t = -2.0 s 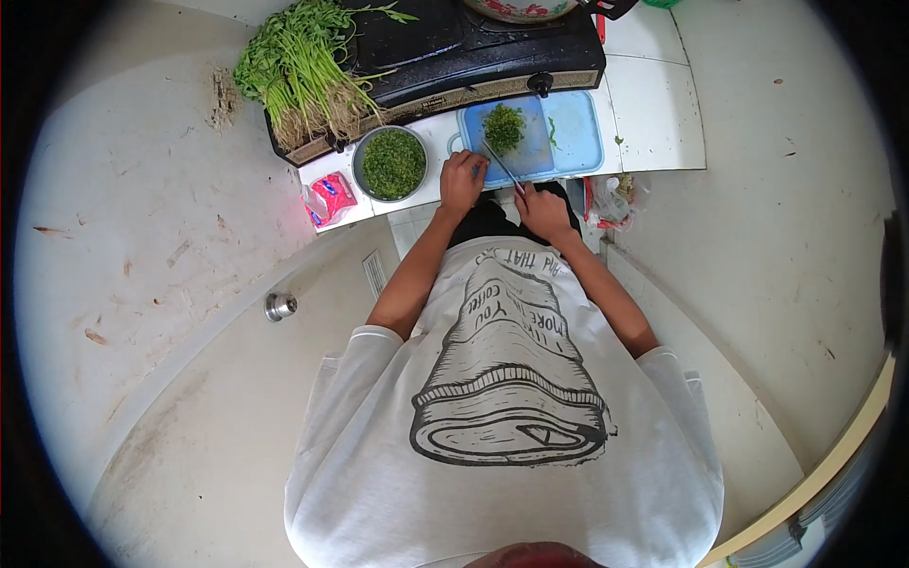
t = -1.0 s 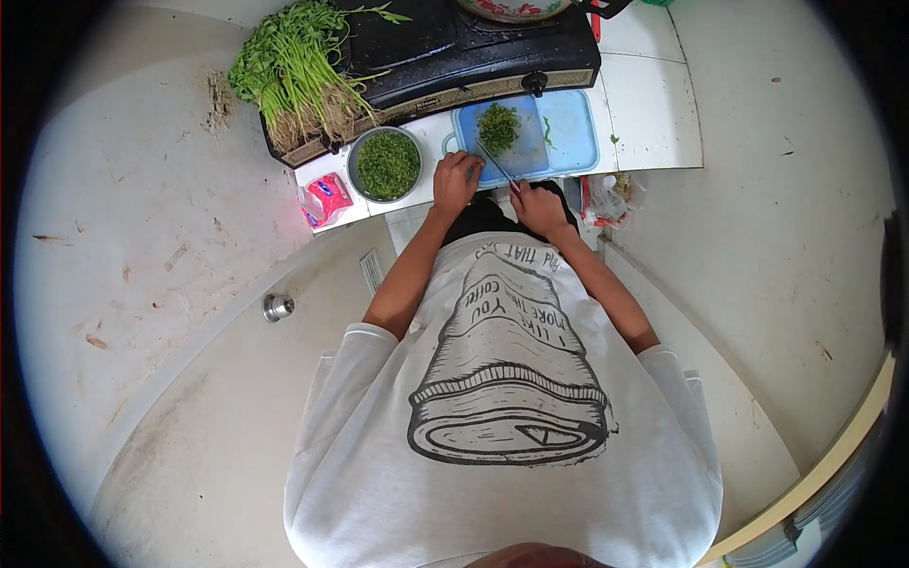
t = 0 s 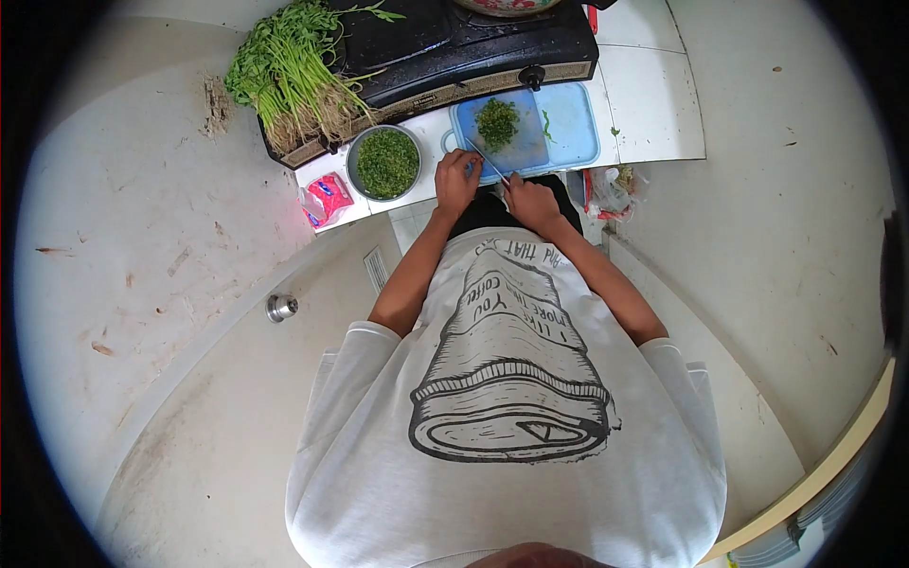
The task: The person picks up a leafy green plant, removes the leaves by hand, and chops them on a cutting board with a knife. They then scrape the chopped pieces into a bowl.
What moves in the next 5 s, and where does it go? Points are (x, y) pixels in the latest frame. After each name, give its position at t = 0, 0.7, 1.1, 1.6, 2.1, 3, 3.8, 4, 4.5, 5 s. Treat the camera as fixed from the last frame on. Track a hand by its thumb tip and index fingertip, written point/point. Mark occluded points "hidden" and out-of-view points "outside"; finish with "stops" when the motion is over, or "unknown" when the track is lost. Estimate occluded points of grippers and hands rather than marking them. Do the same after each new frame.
knife with red handle: (491, 163) (496, 169) (496, 168) (494, 167) (499, 165) (496, 166) (507, 153) (508, 153) (513, 160) (520, 172)
left hand: (479, 163)/(479, 160) (478, 168)/(479, 164) (480, 165)/(479, 162) (479, 162)/(465, 158) (479, 162)/(465, 157) (477, 162)/(465, 156) (480, 145)/(467, 142) (487, 146)/(471, 125) (481, 142)/(451, 110) (505, 141)/(466, 102)
right hand: (507, 192)/(517, 186) (508, 194)/(520, 191) (509, 194)/(520, 188) (510, 196)/(521, 189) (512, 193)/(523, 185) (506, 191)/(517, 182) (513, 172)/(526, 168) (520, 175)/(534, 174) (534, 187)/(543, 180) (537, 195)/(545, 186)

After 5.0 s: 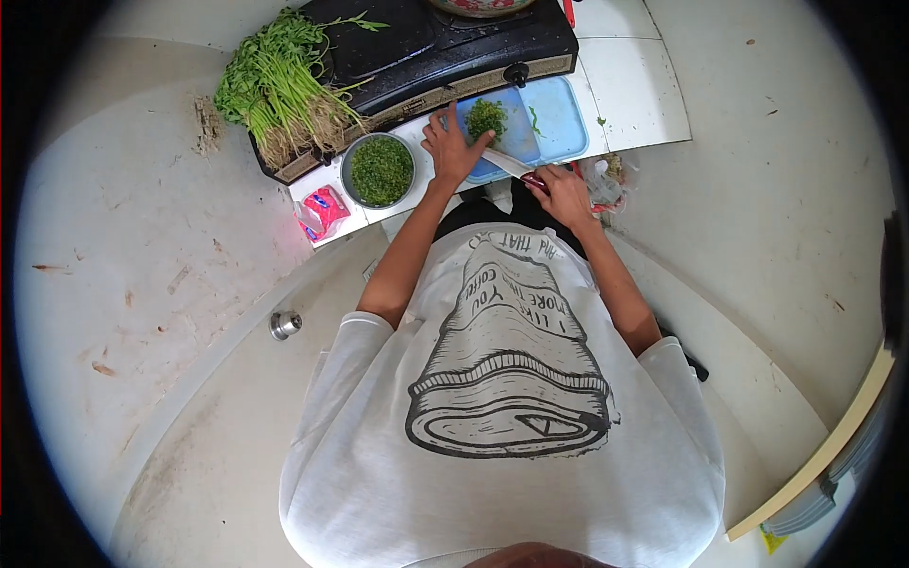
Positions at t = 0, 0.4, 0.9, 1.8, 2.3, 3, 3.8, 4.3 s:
knife with red handle: (513, 166) (506, 174) (511, 144) (600, 146) (611, 151) (605, 139) (607, 138) (619, 96)
small green herb sprig: (535, 121) (535, 121) (535, 121) hidden hidden hidden hidden (584, 119)
left hand: (496, 138)/(454, 103) (469, 137)/(440, 116) (468, 153)/(461, 136) (545, 127)/(557, 121) (541, 130)/(548, 126) (537, 127)/(545, 121) (543, 129)/(541, 131) (592, 119)/(591, 119)
right hand: (532, 187)/(539, 178) (528, 189)/(536, 181) (529, 157)/(537, 156) (611, 163)/(612, 166) (623, 171)/(623, 172) (619, 158)/(619, 161) (620, 157)/(620, 162) (619, 125)/(614, 128)

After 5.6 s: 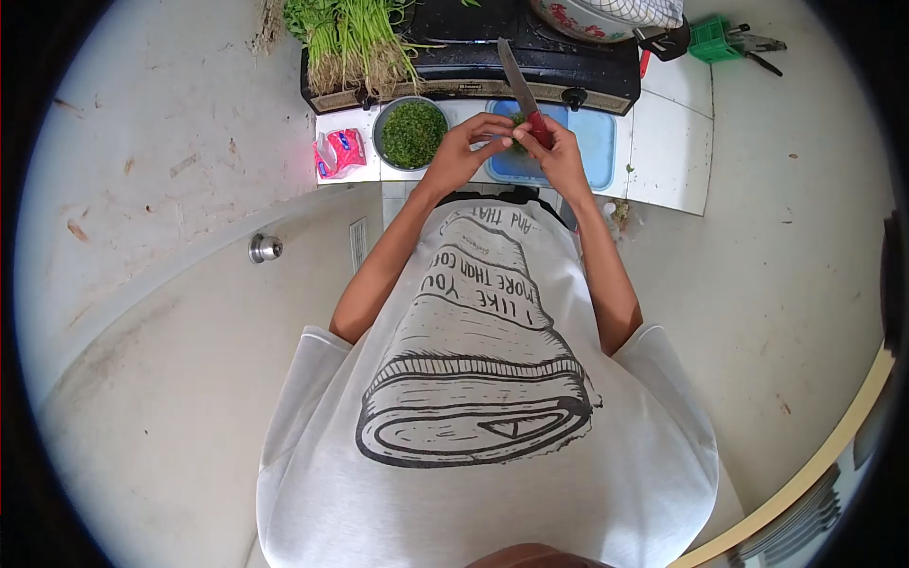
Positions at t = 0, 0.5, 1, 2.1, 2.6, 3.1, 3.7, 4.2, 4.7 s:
knife with red handle: (523, 94) (535, 123) (545, 140) (533, 165) stops
small green herb sprig: (511, 132) (500, 154) (507, 145) (506, 163) stops
left hand: (509, 144)/(512, 127) (496, 157)/(499, 156) (503, 149)/(503, 146) (509, 158)/(506, 156) stops
right hand: (515, 134)/(518, 133) (524, 152)/(521, 156) (559, 162)/(563, 165) (550, 182)/(561, 179) stops

